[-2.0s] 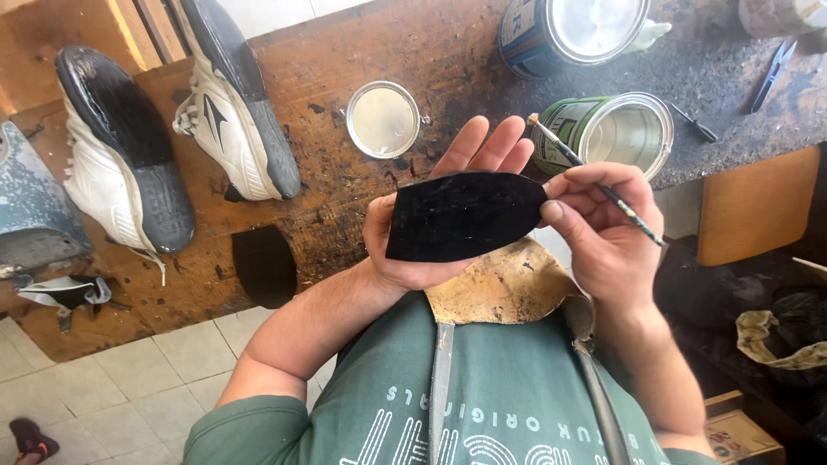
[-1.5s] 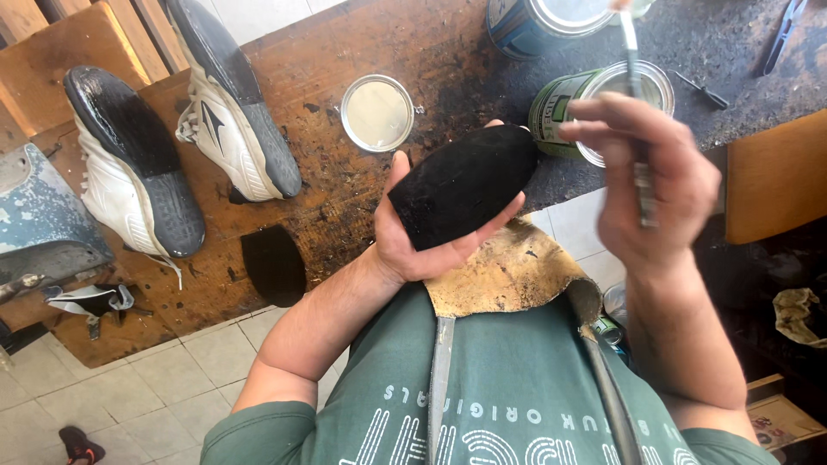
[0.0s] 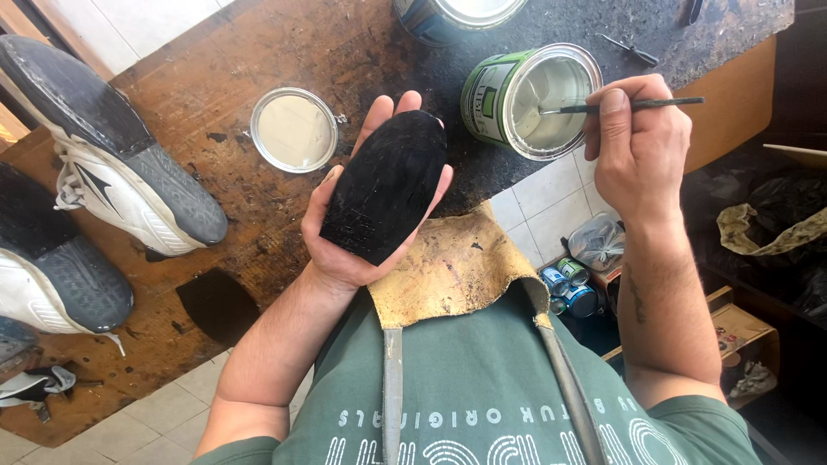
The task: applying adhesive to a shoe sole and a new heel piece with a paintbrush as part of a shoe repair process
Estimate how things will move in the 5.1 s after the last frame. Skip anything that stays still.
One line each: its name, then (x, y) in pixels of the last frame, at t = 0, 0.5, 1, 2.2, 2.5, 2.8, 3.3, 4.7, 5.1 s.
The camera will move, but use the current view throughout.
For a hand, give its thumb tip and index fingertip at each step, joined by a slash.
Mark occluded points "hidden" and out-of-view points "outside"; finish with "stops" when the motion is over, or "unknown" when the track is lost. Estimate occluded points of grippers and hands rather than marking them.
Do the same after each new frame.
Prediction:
black rubber sole piece: (385, 186) (388, 191) (394, 192) (394, 191) (396, 192) (396, 191) (396, 192) (401, 194) (387, 184)
thin paintbrush: (620, 106) (728, 65) (540, 245) (443, 224) (437, 238) (435, 260) (455, 226) (453, 252) (553, 186)
left hand: (337, 171)/(383, 103) (337, 169)/(399, 97) (342, 174)/(407, 95) (341, 176)/(405, 97) (346, 177)/(410, 101) (349, 176)/(411, 99) (348, 172)/(404, 101) (353, 172)/(412, 104) (343, 168)/(399, 98)
right hand: (614, 86)/(593, 103) (758, 106)/(729, 103) (534, 238)/(512, 231) (426, 224)/(412, 208) (423, 232)/(405, 217) (425, 245)/(402, 238) (443, 226)/(424, 213) (444, 237)/(416, 232) (547, 165)/(522, 170)

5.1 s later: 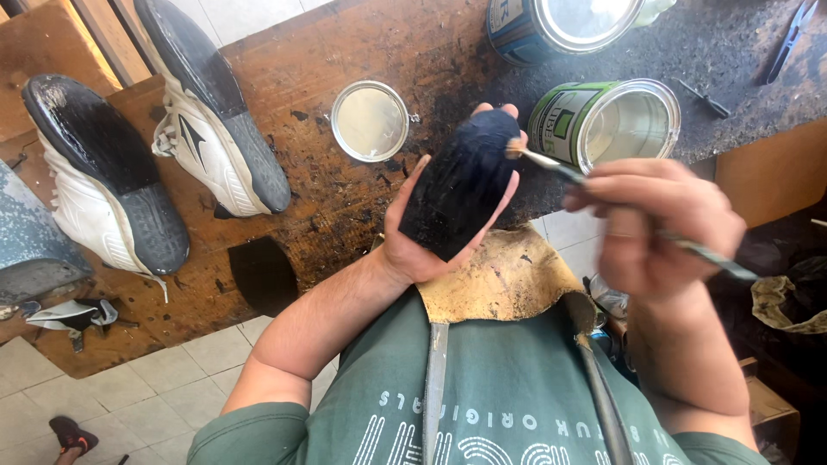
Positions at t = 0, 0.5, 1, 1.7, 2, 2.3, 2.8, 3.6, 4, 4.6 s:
black rubber sole piece: (460, 185) (446, 188) (444, 186) (444, 187) (458, 190) (464, 191) stops
thin paintbrush: (631, 211) (746, 181) (694, 149) (647, 221) (622, 260) (550, 220) (545, 207) (528, 217) (534, 221) (563, 207)
right hand: (629, 189)/(600, 191) (744, 156)/(709, 165) (688, 129)/(669, 143) unknown

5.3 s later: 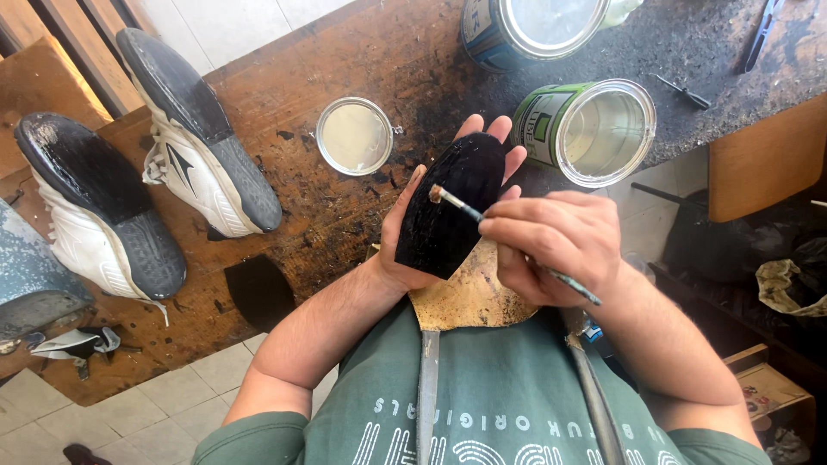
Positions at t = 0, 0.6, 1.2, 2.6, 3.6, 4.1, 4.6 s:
thin paintbrush: (516, 247) (537, 212) (547, 221) (518, 238) (529, 217) (545, 197) (537, 200)
right hand: (510, 233)/(487, 224) (528, 200)/(513, 192) (534, 208)/(520, 194) (511, 224)/(491, 217) (522, 202)/(503, 195) (536, 185)/(519, 175) (526, 193)/(506, 184)

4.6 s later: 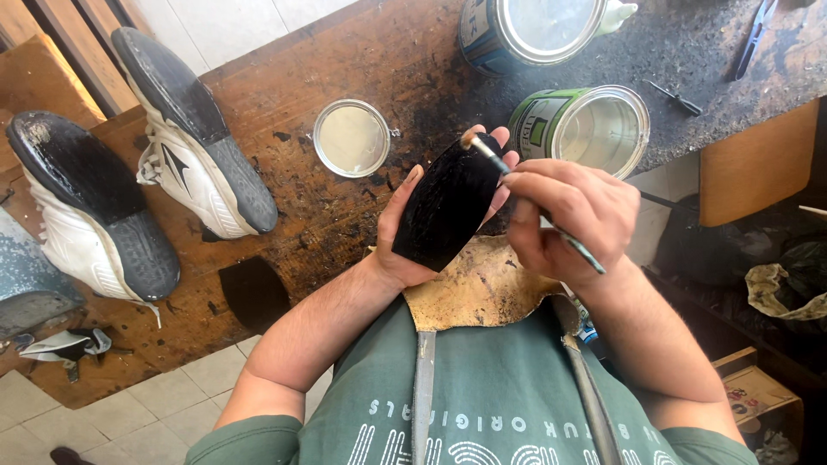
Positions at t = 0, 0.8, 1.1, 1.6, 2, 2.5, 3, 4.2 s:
black rubber sole piece: (447, 201) (435, 199) (431, 193) (455, 223) (451, 214) (434, 192) (423, 188) (439, 195)
thin paintbrush: (535, 204) (597, 185) (557, 170) (541, 145) (534, 121) (722, 198) (680, 153) (752, 229)
left hand: (418, 168)/(481, 132) (395, 173)/(457, 124) (380, 172)/(438, 119) (417, 230)/(466, 166) (402, 166)/(499, 162) (373, 155)/(476, 136) (368, 160)/(463, 126) (392, 156)/(480, 132)
right hand: (525, 197)/(505, 187) (597, 184)/(581, 166) (534, 185)/(528, 160) (489, 186)/(510, 154) (525, 147)/(495, 109) (725, 181)/(702, 184) (669, 133)/(651, 145) (742, 252)/(689, 241)

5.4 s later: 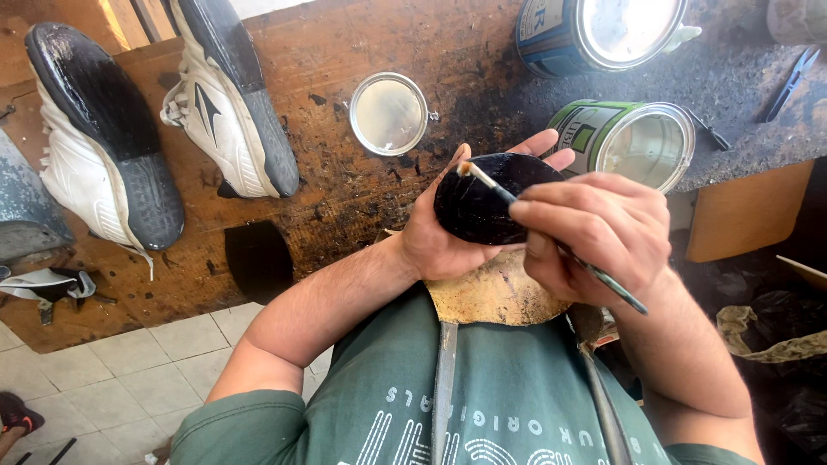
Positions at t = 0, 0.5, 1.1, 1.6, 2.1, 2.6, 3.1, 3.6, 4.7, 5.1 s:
thin paintbrush: (553, 239) (550, 247) (526, 254) (527, 242) (541, 234) (546, 227) (552, 250) (537, 276) (578, 224) (562, 249)
left hand: (464, 149)/(551, 138) (460, 146)/(548, 141) (459, 146)/(548, 148) stops
right hand: (541, 227)/(518, 214) (531, 238)/(512, 221) (513, 248)/(491, 231) (513, 233)/(492, 217) (528, 222)/(509, 208) (535, 224)/(519, 204) (543, 238)/(522, 225) (529, 255)/(502, 246) (566, 215)/(547, 203) (550, 238)/(523, 223)

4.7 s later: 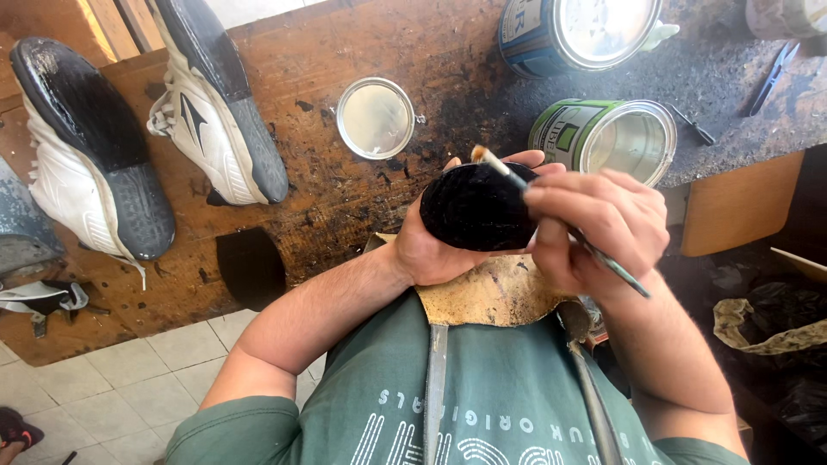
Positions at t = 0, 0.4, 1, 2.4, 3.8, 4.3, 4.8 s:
black rubber sole piece: (482, 205) (484, 204) (488, 207) (463, 191) (445, 174) (451, 173) (469, 175)
thin paintbrush: (561, 222) (545, 247) (518, 252) (687, 254) (688, 169) (768, 195) (650, 283)
left hand: (451, 165)/(539, 156) (448, 164)/(535, 152) (457, 166)/(541, 161) (420, 159)/(504, 143) (423, 149)/(491, 126) (424, 145)/(494, 118) (441, 142)/(510, 111)
right hand: (549, 214)/(530, 202) (533, 237)/(508, 223) (510, 238)/(485, 229) (683, 243)/(656, 228) (686, 148)/(664, 161) (791, 181)/(754, 188) (648, 266)/(621, 256)

